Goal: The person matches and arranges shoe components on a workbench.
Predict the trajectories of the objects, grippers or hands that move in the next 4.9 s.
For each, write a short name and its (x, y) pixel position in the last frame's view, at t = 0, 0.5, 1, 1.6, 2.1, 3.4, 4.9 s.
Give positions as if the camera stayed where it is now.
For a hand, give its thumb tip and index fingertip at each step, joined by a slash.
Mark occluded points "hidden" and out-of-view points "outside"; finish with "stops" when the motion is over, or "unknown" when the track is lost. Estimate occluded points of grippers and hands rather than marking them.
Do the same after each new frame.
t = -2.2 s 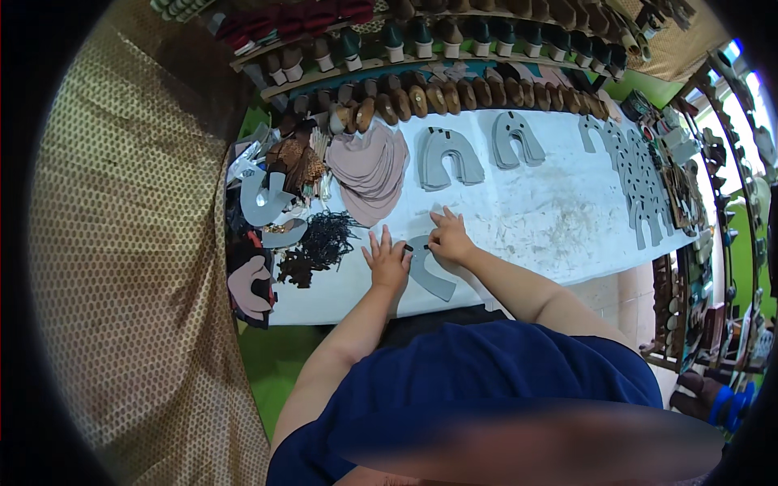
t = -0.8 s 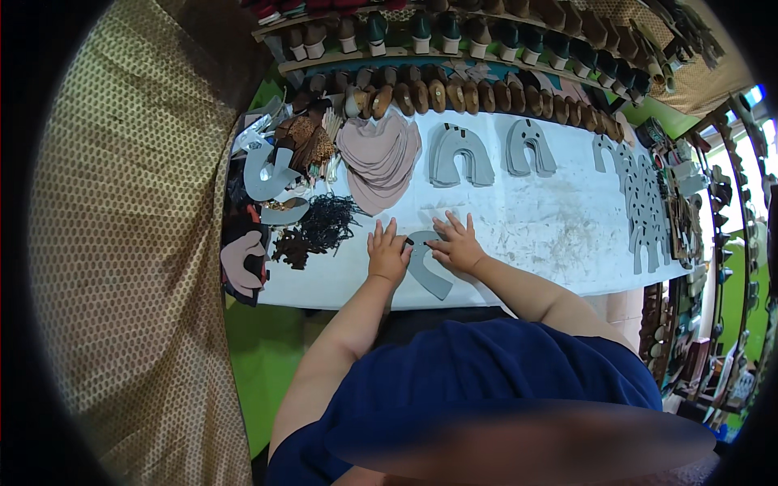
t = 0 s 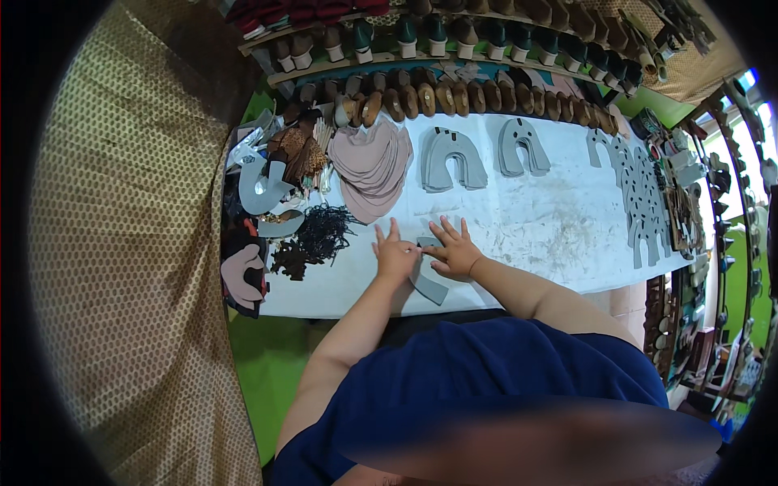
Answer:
left hand: (420, 252)/(418, 250) (417, 251)/(420, 252) (418, 253)/(418, 251) (410, 253)/(408, 254) (395, 245)/(390, 234) (320, 302)/(284, 277) unknown
right hand: (434, 266)/(425, 250) (439, 265)/(434, 247) (437, 263)/(434, 247) (438, 260)/(433, 245) (443, 250)/(437, 227) (445, 247)/(444, 226) (420, 222)/(422, 219)

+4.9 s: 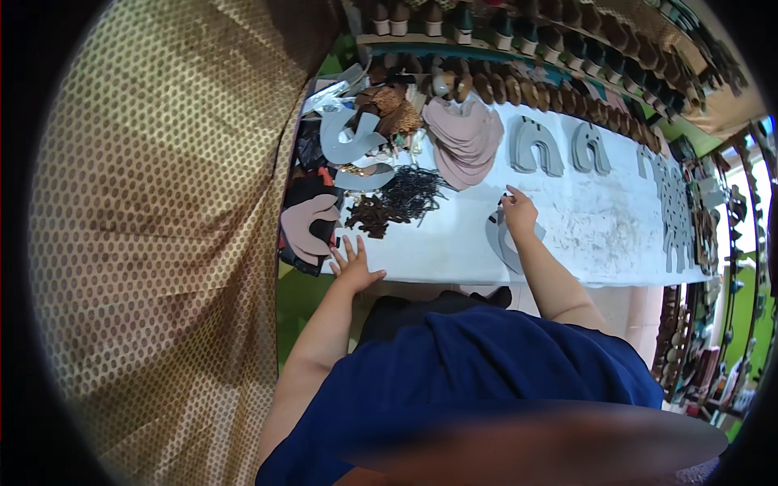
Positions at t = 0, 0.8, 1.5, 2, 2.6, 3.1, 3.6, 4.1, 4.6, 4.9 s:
right hand: (503, 199)/(503, 196) (496, 245)/(493, 242) (493, 255)/(493, 236) stops

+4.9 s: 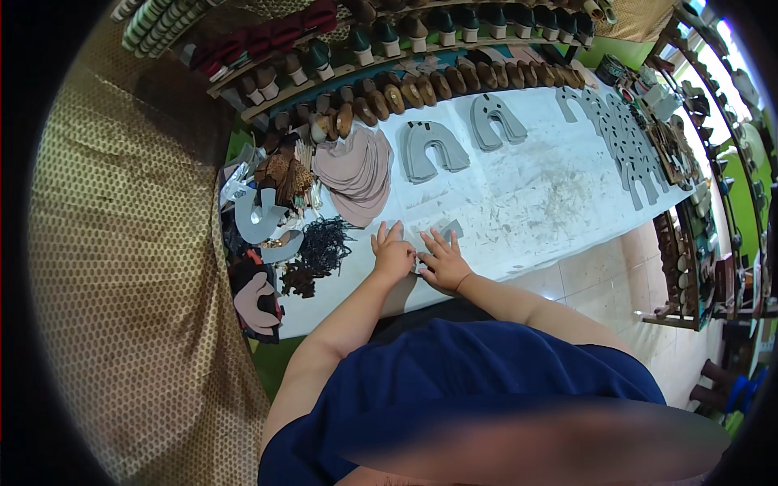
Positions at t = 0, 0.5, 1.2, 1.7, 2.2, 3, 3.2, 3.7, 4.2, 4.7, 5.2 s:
left hand: (411, 255)/(412, 254) (409, 247)/(408, 247) (407, 245)/(406, 243) (408, 252)/(399, 248) (411, 257)/(409, 230) (412, 255)/(415, 233) (406, 257)/(400, 231) (362, 308)/(333, 284) (358, 310)/(325, 285) unknown
right hand: (421, 273)/(419, 254) (429, 269)/(418, 241) (430, 268)/(420, 238) (432, 262)/(426, 234) (440, 243)/(447, 216) (440, 251)/(433, 227) (426, 274)/(417, 244) (421, 268)/(419, 239) (423, 274)/(418, 240) stops

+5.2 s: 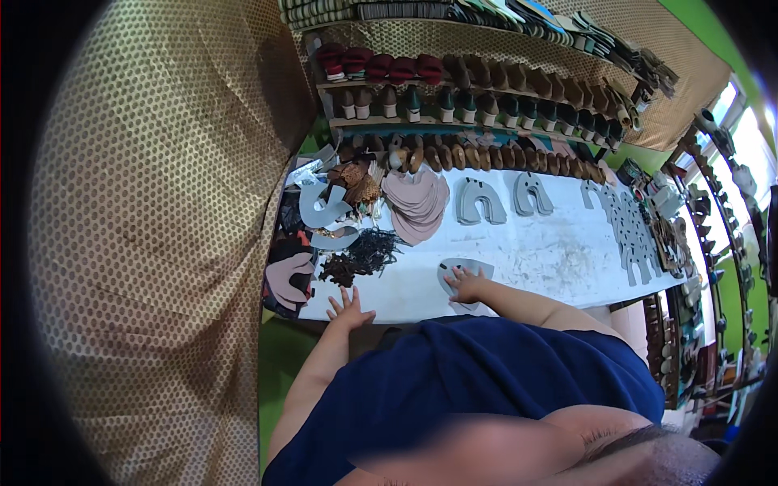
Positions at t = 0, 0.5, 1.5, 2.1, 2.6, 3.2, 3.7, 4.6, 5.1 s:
gray U-shaped shoe upper: (447, 270) (445, 273) (446, 275) (446, 274) (447, 271) (455, 273) (525, 226) (526, 186) (521, 189)
left hand: (377, 316)/(354, 288) (378, 308)/(348, 294) (405, 317)/(368, 297) (400, 315)/(370, 295) (402, 314)/(377, 291) (406, 316)/(380, 290) (410, 307)/(372, 288) (451, 285)/(411, 265) (447, 290)/(410, 268)
right hand: (449, 299)/(445, 276) (452, 297)/(442, 276) (453, 303)/(439, 282) (449, 300)/(441, 283) (448, 296)/(444, 277) (456, 269)/(455, 266) (528, 229)/(526, 225) (523, 182)/(523, 180) (511, 200)/(511, 183)

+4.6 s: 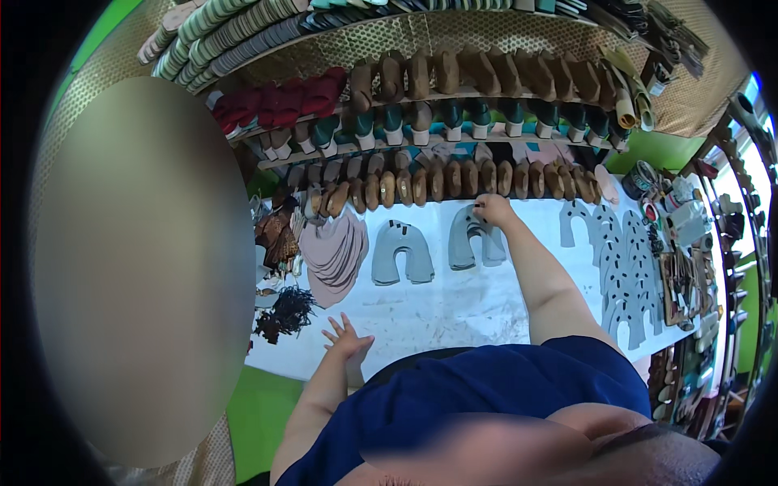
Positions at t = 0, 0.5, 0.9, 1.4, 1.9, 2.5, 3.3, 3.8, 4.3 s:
gray U-shaped shoe upper: (400, 237) (400, 237) (400, 237) (400, 237) (397, 238) (433, 309) (386, 325) (386, 324) (381, 328)
right hand: (473, 212)/(476, 207) (455, 238)/(459, 213) (442, 229)/(446, 210) (414, 232)/(406, 226) (410, 236)/(410, 233) (439, 295)/(434, 297) (396, 339)/(391, 316) (399, 336)/(392, 314) unknown

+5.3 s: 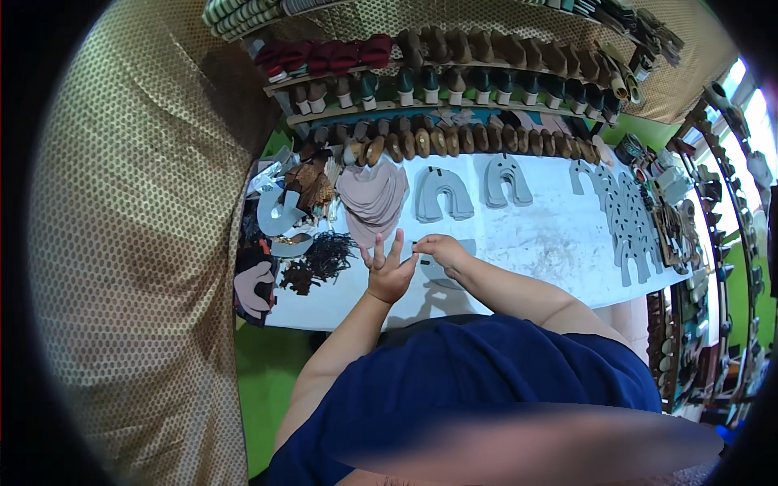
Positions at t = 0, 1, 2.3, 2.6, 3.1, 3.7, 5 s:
gray U-shaped shoe upper: (428, 261) (434, 268) (435, 266) (436, 265) (442, 263) stops
small dark strap tab: (415, 244) (438, 258) (441, 255) (441, 255) hidden hidden (433, 264)
left hand: (414, 257)/(413, 257) (429, 289)/(421, 263) (433, 269)/(424, 268) (433, 265)/(429, 265) (434, 261)/(434, 262) (431, 265)/(430, 262) (430, 266)/(429, 267)
right hand: (414, 246)/(414, 251) (441, 260)/(441, 259) (448, 276)/(439, 259) (448, 278)/(439, 260) (450, 278)/(442, 261) stops

